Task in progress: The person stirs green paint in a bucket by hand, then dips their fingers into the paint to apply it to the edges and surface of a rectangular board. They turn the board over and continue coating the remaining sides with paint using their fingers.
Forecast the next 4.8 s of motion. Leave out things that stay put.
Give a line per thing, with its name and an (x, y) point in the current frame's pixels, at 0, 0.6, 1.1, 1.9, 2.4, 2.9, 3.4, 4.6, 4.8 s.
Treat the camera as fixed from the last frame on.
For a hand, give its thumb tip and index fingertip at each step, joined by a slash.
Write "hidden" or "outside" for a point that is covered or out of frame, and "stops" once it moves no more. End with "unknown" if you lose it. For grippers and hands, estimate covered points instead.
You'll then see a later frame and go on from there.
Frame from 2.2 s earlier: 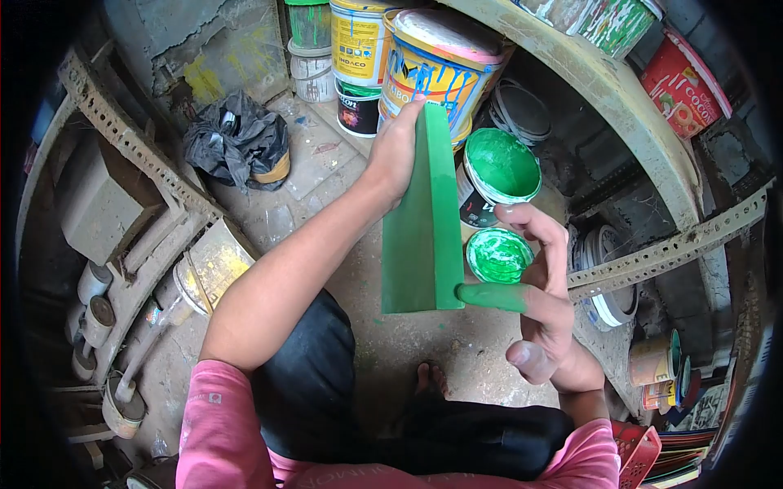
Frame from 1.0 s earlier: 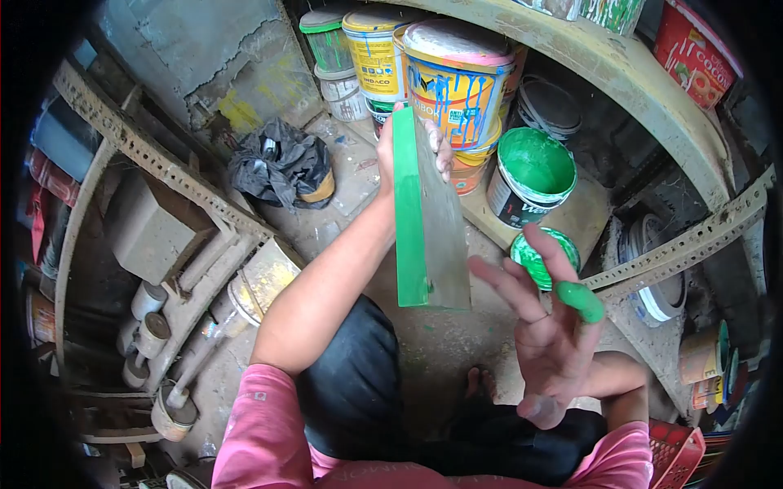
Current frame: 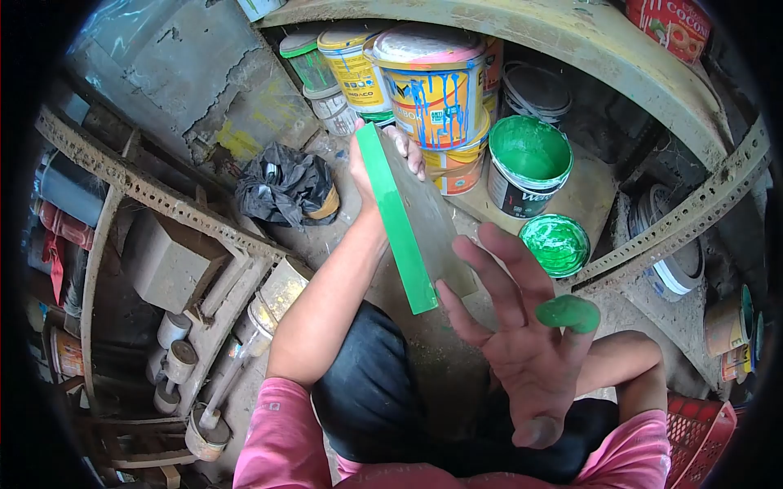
green painted rectangular board: (414, 221) (411, 220) (403, 225) (407, 229) (418, 222) (439, 219) (439, 221) (446, 230) (446, 230)
left hand: (356, 124)/(398, 152) (356, 122)/(396, 150) (363, 141)/(392, 154) (368, 136)/(405, 156) (373, 123)/(410, 153) (381, 118)/(417, 149) (379, 118)/(414, 150) (395, 119)/(422, 154) (396, 119)/(424, 153)
right hand: (522, 463)/(578, 296) (530, 480)/(587, 321) (643, 314)/(588, 195) (609, 343)/(544, 205) (604, 365)/(554, 205) (535, 426)/(607, 306) (555, 421)/(551, 306) (531, 393)/(472, 296) (527, 381)/(470, 287)

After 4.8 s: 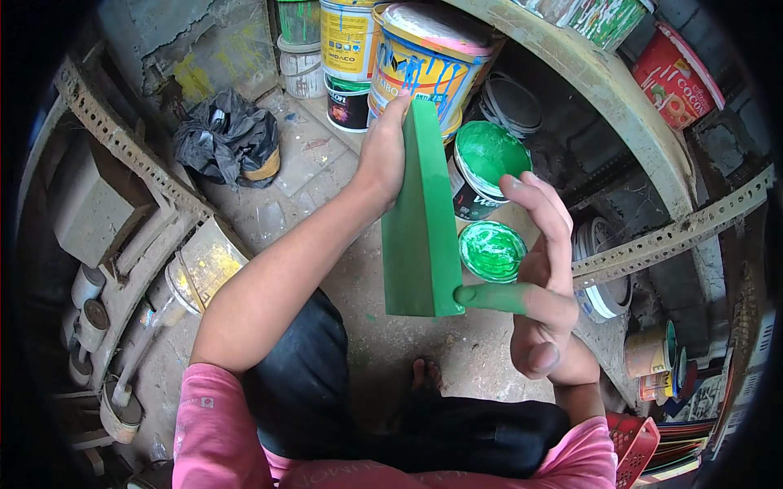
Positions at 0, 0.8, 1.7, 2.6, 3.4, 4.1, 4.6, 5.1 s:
green painted rectangular board: (422, 215) (421, 213) (418, 212) (413, 220) (397, 217) (415, 227) stops
left hand: (401, 87)/(419, 130) (402, 88)/(417, 125) (399, 87)/(416, 122) (400, 96)/(422, 127) (389, 101)/(410, 123) (404, 101)/(421, 126) (404, 105)/(417, 125) (392, 102)/(431, 127)
right hand: (547, 378)/(472, 280) (553, 361)/(476, 268) (561, 385)/(477, 289) (541, 345)/(518, 214) (565, 446)/(612, 310) (505, 349)/(494, 231) (504, 346)/(493, 225) (500, 357)/(489, 237)

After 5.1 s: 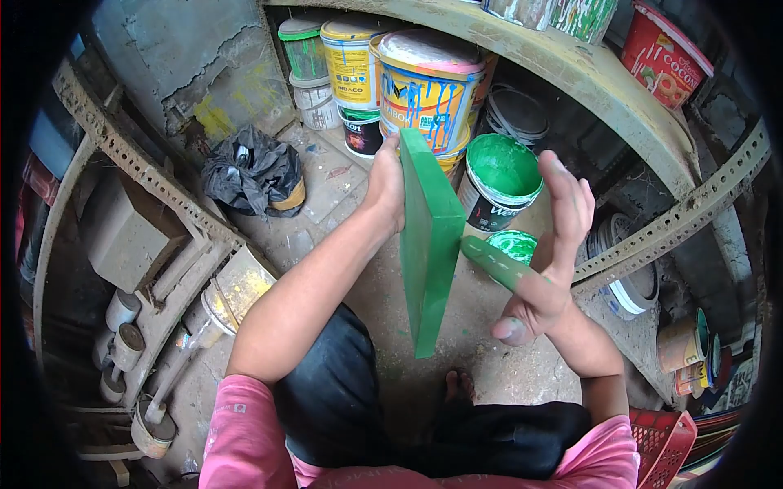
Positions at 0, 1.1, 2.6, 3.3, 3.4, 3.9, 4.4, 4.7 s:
green painted rectangular board: (429, 240) (431, 238) (364, 211) (332, 184) (331, 182) (328, 185) (306, 190) (312, 207)
left hand: (394, 129)/(434, 147) (398, 132)/(437, 147) (336, 142)/(354, 152) (279, 163)/(282, 185) (279, 158)/(280, 180) (287, 154)/(288, 174) (298, 147)/(309, 171) (336, 164)/(335, 183)
right hand: (493, 341)/(480, 237) (484, 334)/(481, 232) (522, 250)/(503, 188) (479, 214)/(466, 187) (481, 213)/(467, 188) (505, 218)/(493, 196) (476, 226)/(471, 203) (478, 226)/(475, 200)

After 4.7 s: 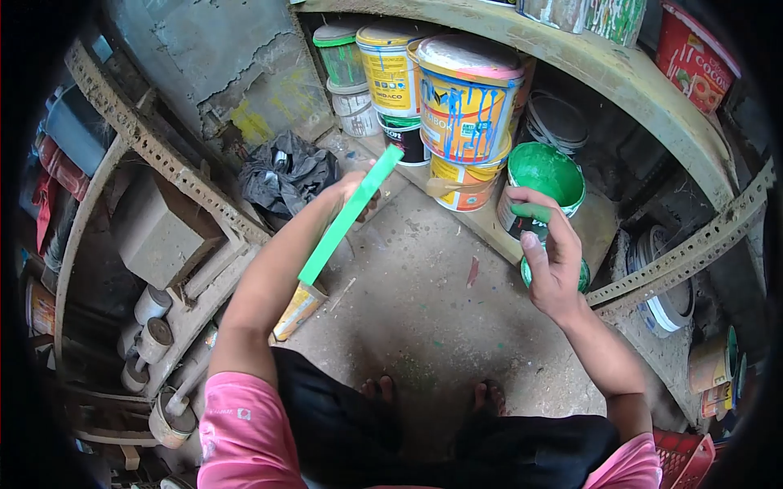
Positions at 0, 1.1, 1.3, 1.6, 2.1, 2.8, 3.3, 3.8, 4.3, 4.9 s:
green painted rectangular board: (351, 214) (395, 307) (395, 307) (401, 308) (406, 313) (373, 335) (364, 329) (364, 330) (373, 318) (376, 311)
left hand: (376, 171)/(375, 190) (445, 234)/(443, 271) (445, 234)/(442, 270) (445, 232)/(440, 267) (458, 237)/(446, 266) (459, 280)/(447, 311) (444, 315)/(451, 287) (450, 310)/(449, 299) (443, 273)/(447, 307) (430, 270)/(456, 294)
right hand: (522, 238)/(520, 211) (465, 330)/(481, 302) (465, 323)/(475, 302) (469, 325)/(477, 303) (496, 307)/(511, 273) (475, 327)/(484, 291) (463, 346)/(468, 301) (467, 353)/(476, 307) (474, 338)/(480, 276) (454, 369)/(496, 273)

